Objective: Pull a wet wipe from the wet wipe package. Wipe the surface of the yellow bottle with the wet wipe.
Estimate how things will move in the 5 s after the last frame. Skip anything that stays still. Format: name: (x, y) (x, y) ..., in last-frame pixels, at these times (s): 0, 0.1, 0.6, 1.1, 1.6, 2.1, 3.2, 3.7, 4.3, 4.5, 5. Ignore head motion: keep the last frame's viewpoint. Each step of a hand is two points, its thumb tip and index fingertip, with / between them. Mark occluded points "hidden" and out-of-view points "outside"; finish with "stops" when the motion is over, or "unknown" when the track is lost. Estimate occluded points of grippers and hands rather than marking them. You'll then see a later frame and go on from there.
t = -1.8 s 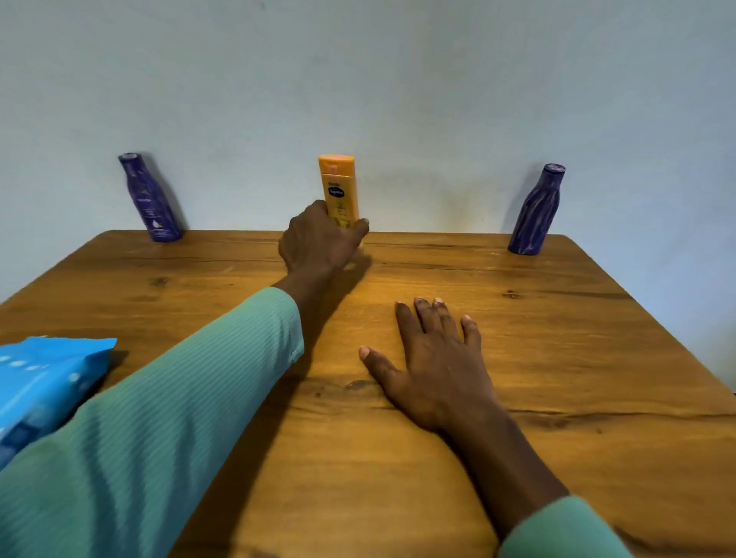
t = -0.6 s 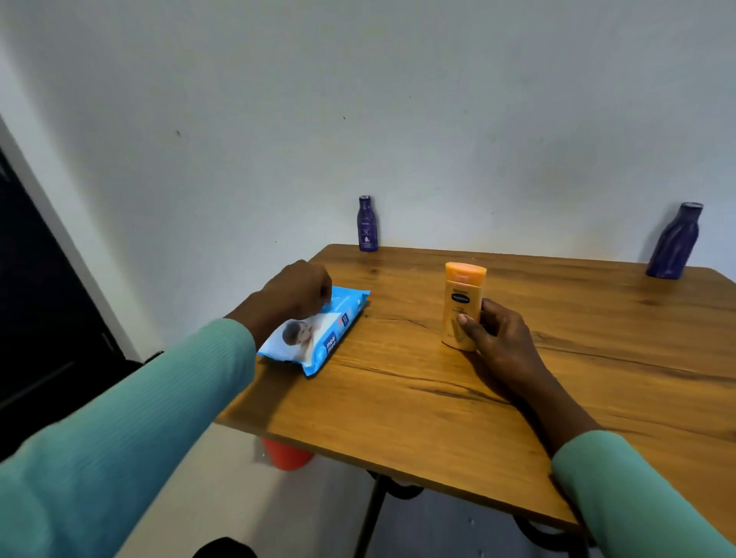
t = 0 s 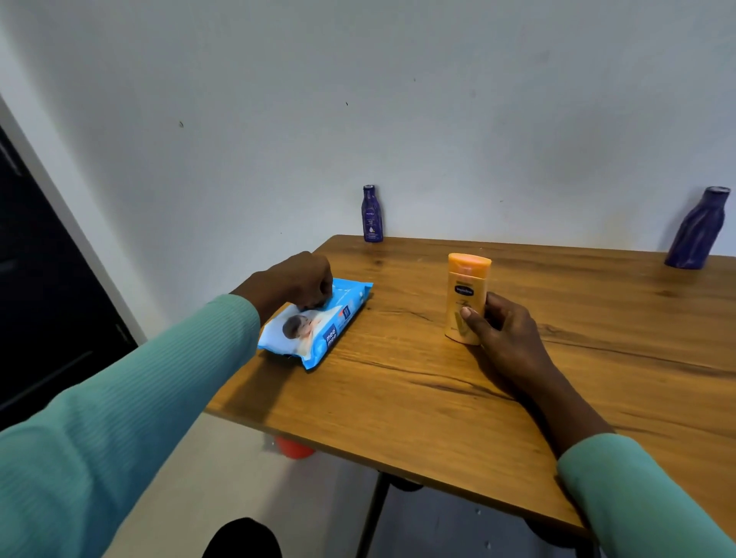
yellow lotion bottle: (466, 298) (466, 299) (467, 298) (467, 298) (488, 292) (481, 298) (496, 328) (492, 310) (490, 301) (488, 301) (483, 285)
white wet wipe: hidden hidden (316, 296) (317, 239) (393, 273) (423, 327) (492, 273) (476, 270) (470, 288) (464, 288) (466, 281)
left hand: (324, 297)/(325, 295) (326, 297)/(326, 296) (317, 285)/(318, 286) (291, 223)/(299, 226) (384, 246)/(393, 255) (417, 322)/(420, 290) (497, 302)/(504, 276) (481, 282)/(485, 261) (471, 284)/(469, 264) (463, 275)/(458, 264) (461, 256)/(467, 264)
right hand: (469, 312)/(469, 291) (469, 311)/(469, 290) (470, 310)/(470, 290) (470, 310)/(471, 290) (484, 300)/(480, 288) (480, 300)/(479, 287) (489, 297)/(477, 290) (478, 303)/(471, 284) (483, 303)/(484, 275) (484, 301)/(486, 277) (479, 285)/(474, 272)

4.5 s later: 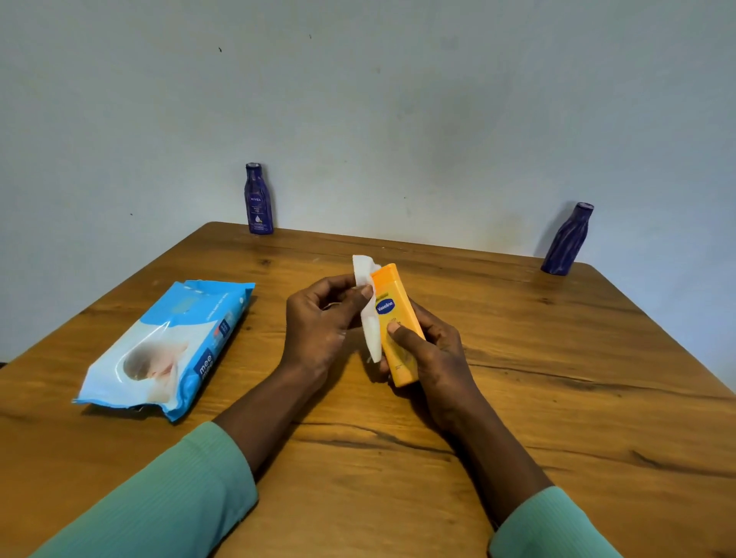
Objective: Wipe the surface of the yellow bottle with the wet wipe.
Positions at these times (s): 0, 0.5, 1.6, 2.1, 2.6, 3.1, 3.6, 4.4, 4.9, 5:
yellow lotion bottle: (394, 323) (389, 302) (387, 304) (414, 319) (405, 270) (405, 304) (416, 283) (418, 287) (406, 299) (416, 300)
white wet wipe: (368, 306) (369, 296) (365, 288) (410, 279) (429, 290) (392, 251) (424, 305) (425, 308) (389, 255) (407, 287)
left hand: (367, 291)/(361, 275) (365, 266)/(371, 274) (358, 260)/(355, 260) (398, 293)/(409, 268) (432, 313)/(434, 300) (392, 276)/(398, 252) (427, 343)/(436, 329) (417, 328)/(429, 307) (395, 265)/(389, 253) (409, 288)/(407, 277)
right hand: (390, 323)/(392, 293) (384, 301)/(379, 283) (376, 301)/(386, 256) (436, 261)/(383, 274) (458, 263)/(392, 285) (445, 265)/(392, 271) (437, 275)/(395, 292) (438, 273)/(397, 292) (428, 271)/(390, 282) (434, 269)/(391, 281)

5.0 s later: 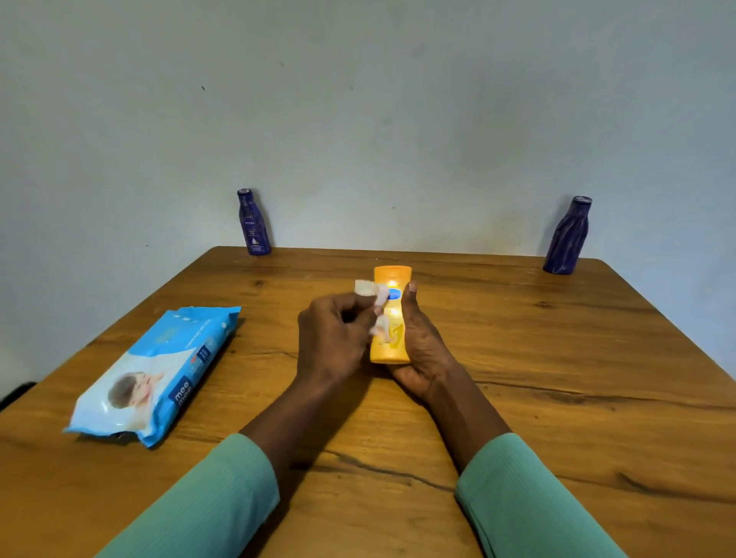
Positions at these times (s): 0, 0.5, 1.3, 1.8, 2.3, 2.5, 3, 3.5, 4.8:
yellow lotion bottle: (392, 315) (388, 321) (386, 317) (392, 312) (400, 271) (402, 310) (409, 306) (424, 297) (454, 316)
white wet wipe: (377, 304) (383, 309) (374, 275) (384, 278) (406, 289) (390, 294) (392, 307) (410, 315) (414, 323)
left hand: (378, 305)/(377, 293) (382, 291)/(375, 282) (370, 271)/(363, 253) (376, 277)/(372, 262) (405, 306)/(406, 287) (382, 298)/(381, 281) (383, 310)/(385, 293) (412, 333)/(417, 315) (412, 336)/(415, 317)
right hand: (407, 284)/(367, 297) (390, 290)/(359, 301) (403, 287)/(364, 291) (416, 286)/(377, 291) (414, 293)/(379, 298) (421, 290)/(376, 293) (433, 284)/(389, 291) (451, 283)/(406, 296) (479, 288)/(436, 302)

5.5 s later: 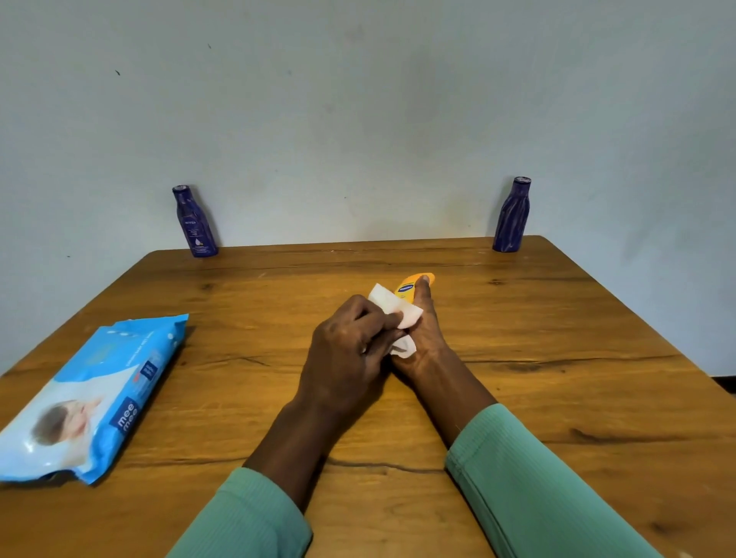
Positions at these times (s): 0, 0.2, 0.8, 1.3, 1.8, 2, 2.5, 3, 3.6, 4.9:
yellow lotion bottle: (409, 291) (409, 299) (361, 310) (349, 295) (333, 317) (334, 315) (337, 309) (340, 304) (352, 301) (379, 290)
white wet wipe: (397, 313) (375, 313) (370, 270) (346, 349) (319, 288) (365, 268) (363, 267) (318, 273) (329, 269) (368, 280)
left hand: (392, 332)/(392, 314) (378, 329)/(377, 310) (368, 250)/(363, 244) (345, 323)/(349, 325) (318, 277)/(311, 256) (349, 283)/(358, 259) (354, 279)/(353, 257) (313, 278)/(307, 260) (337, 282)/(334, 262) (365, 298)/(366, 279)
right hand: (416, 269)/(375, 295) (428, 264)/(381, 292) (374, 271)/(353, 283) (355, 278)/(349, 298) (317, 312)/(328, 287) (324, 315)/(324, 292) (336, 298)/(335, 277) (328, 299)/(340, 261) (357, 276)/(355, 255) (392, 267)/(377, 260)

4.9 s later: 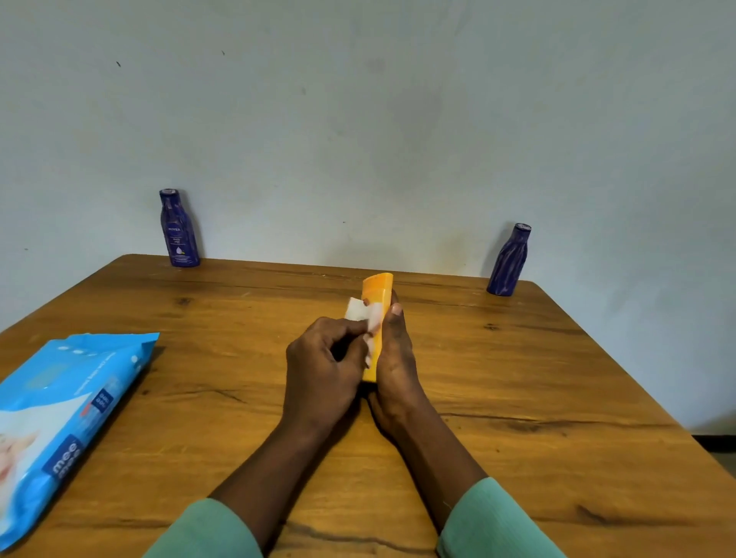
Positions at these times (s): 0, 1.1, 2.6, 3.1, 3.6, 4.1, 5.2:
yellow lotion bottle: (376, 327) (384, 325) (398, 326) (347, 346) (360, 320) (366, 331) (367, 341)
white wet wipe: (367, 316) (362, 333) (367, 358) (326, 324) (364, 348) (379, 364) (374, 332)
left hand: (362, 336)/(365, 316) (360, 340)/(363, 326) (375, 353)/(373, 338) (330, 303)/(325, 295) (357, 384)/(375, 373) (367, 405)/(383, 380) (349, 334)/(370, 315)
right hand: (393, 305)/(375, 294) (410, 308)/(388, 303) (403, 302)/(372, 317) (349, 316)/(339, 309) (373, 307)/(354, 306) (421, 302)/(357, 312) (388, 304)/(359, 305)

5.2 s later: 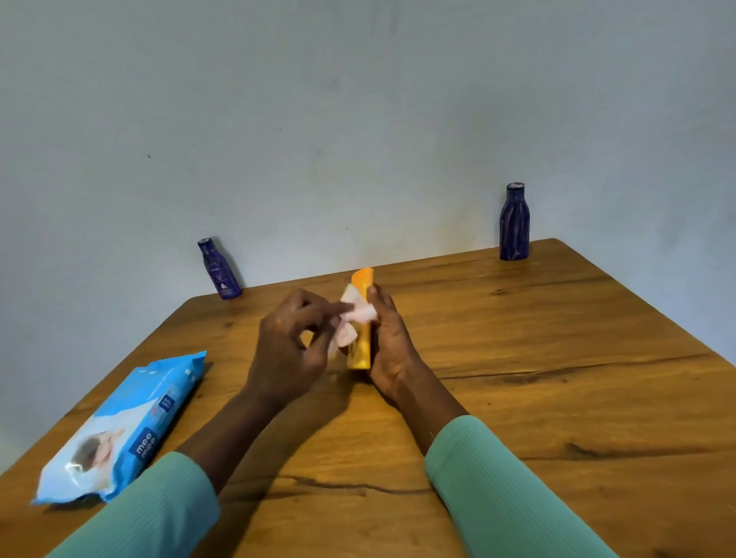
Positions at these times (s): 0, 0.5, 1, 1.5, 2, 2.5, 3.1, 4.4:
yellow lotion bottle: (362, 326) (354, 313) (349, 317) (352, 307) (355, 297) (353, 298) (371, 297) (375, 302)
white wet wipe: (353, 314) (342, 297) (333, 311) (354, 314) (347, 286) (337, 323) (341, 309) (371, 328)
left hand: (332, 320)/(346, 300) (342, 287)/(348, 283) (342, 289)/(344, 290) (357, 280)/(354, 286) (343, 282)/(338, 280) (344, 280)/(342, 285) (357, 282)/(352, 289) (359, 302)/(367, 307)
right hand: (371, 289)/(352, 296) (364, 287)/(348, 305) (363, 292)/(348, 314) (374, 294)/(364, 302) (355, 297)/(350, 322) (353, 299)/(349, 317) (384, 282)/(363, 310) (376, 275)/(360, 292)

